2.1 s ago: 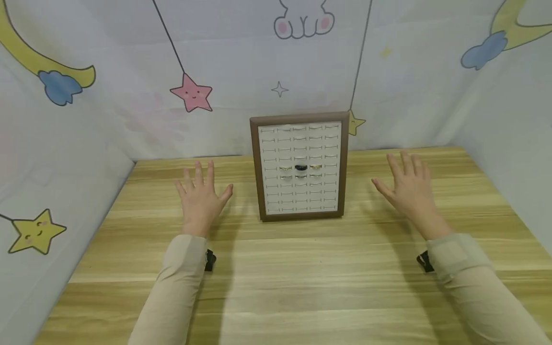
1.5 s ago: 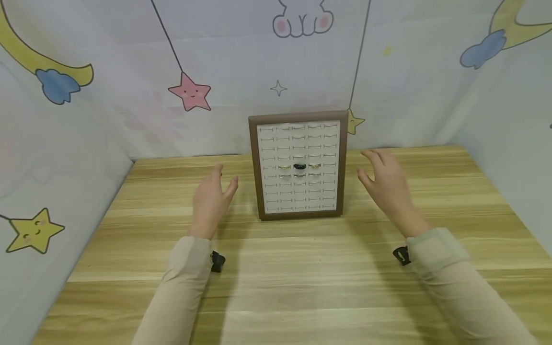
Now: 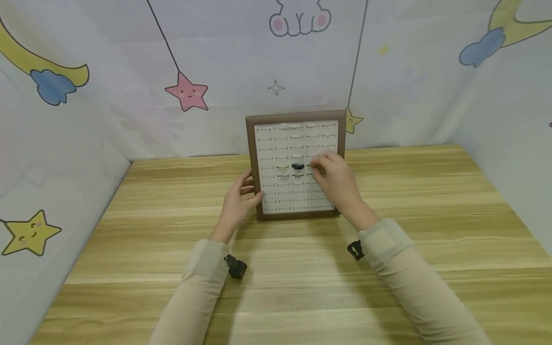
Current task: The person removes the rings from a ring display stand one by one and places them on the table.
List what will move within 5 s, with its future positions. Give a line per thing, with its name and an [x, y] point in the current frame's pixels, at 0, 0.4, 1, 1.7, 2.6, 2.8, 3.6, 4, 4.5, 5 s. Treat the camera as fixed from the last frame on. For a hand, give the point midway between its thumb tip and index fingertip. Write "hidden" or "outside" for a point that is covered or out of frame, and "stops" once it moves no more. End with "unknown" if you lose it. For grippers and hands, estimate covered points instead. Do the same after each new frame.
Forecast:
gold ring: [312, 166] [313, 165] [327, 153] [362, 161] [360, 187] stops
right hand: [307, 168] [309, 168] [323, 155] [358, 160] [356, 184] [358, 184] [349, 146] [320, 161] [309, 177] [309, 177]

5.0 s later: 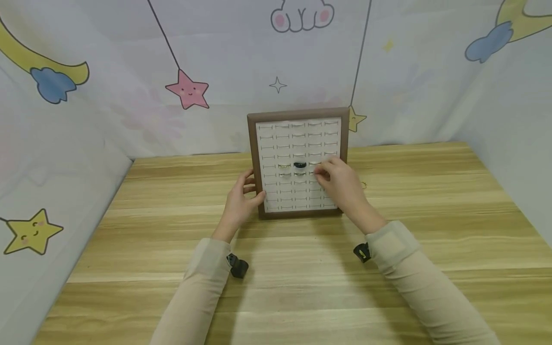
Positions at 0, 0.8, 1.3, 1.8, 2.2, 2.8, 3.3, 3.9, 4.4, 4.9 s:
thin silver ring: [315, 172] [330, 157] [364, 153] [374, 181] [373, 186] stops
right hand: [311, 175] [327, 158] [359, 154] [370, 178] [368, 183] [369, 180] [366, 153] [321, 148] [298, 166] [295, 166]

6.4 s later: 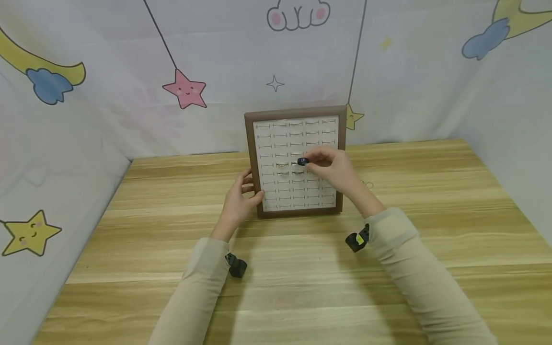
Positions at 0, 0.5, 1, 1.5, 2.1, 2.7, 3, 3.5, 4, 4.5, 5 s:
black ring: [303, 161] [329, 140] [369, 134] [378, 166] [380, 181] stops
right hand: [300, 163] [326, 141] [364, 134] [374, 164] [373, 180] [374, 169] [362, 152] [329, 139] [293, 170] [292, 174] [294, 176]

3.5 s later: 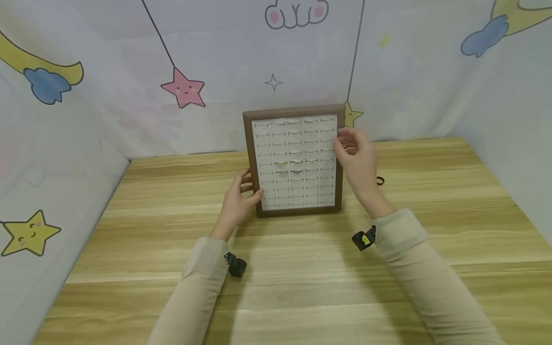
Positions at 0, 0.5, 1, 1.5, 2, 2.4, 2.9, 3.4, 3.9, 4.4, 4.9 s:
thin dark metal ring: [297, 172] [297, 172] [296, 171] [296, 172] [300, 171] [331, 142] [386, 150] [392, 176] [390, 182] stops
right hand: [328, 138] [292, 169] [291, 173] [292, 174] [297, 172] [328, 142] [379, 149] [387, 174] [388, 180] [390, 173] [376, 141]

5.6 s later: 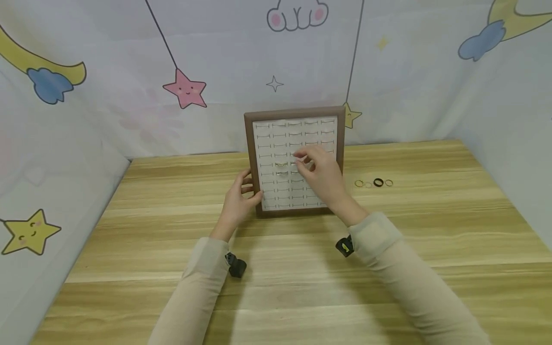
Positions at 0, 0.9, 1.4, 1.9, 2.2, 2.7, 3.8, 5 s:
thin gold ring: [281, 164] [281, 165] [280, 164] [313, 144] [355, 133] [388, 160] [398, 183] [399, 183]
right hand: [291, 159] [276, 167] [279, 167] [310, 145] [351, 133] [382, 159] [394, 180] [344, 134]

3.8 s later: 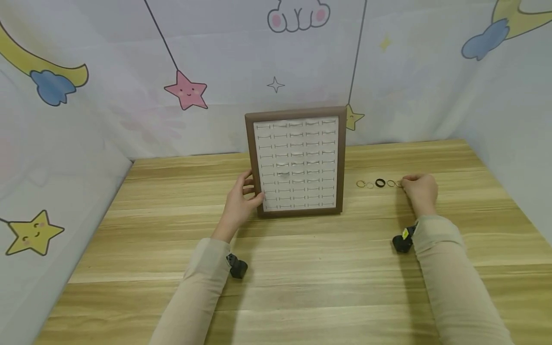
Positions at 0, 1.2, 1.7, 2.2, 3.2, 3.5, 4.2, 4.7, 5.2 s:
silver ring with ornament: [285, 174] [285, 174] [285, 174] [282, 173] [283, 173] [285, 174] [363, 144] [402, 166] [411, 182]
right hand: [396, 180] [345, 134] [292, 163] [278, 175] [281, 176] [283, 173] [354, 135] [390, 156] [406, 180]

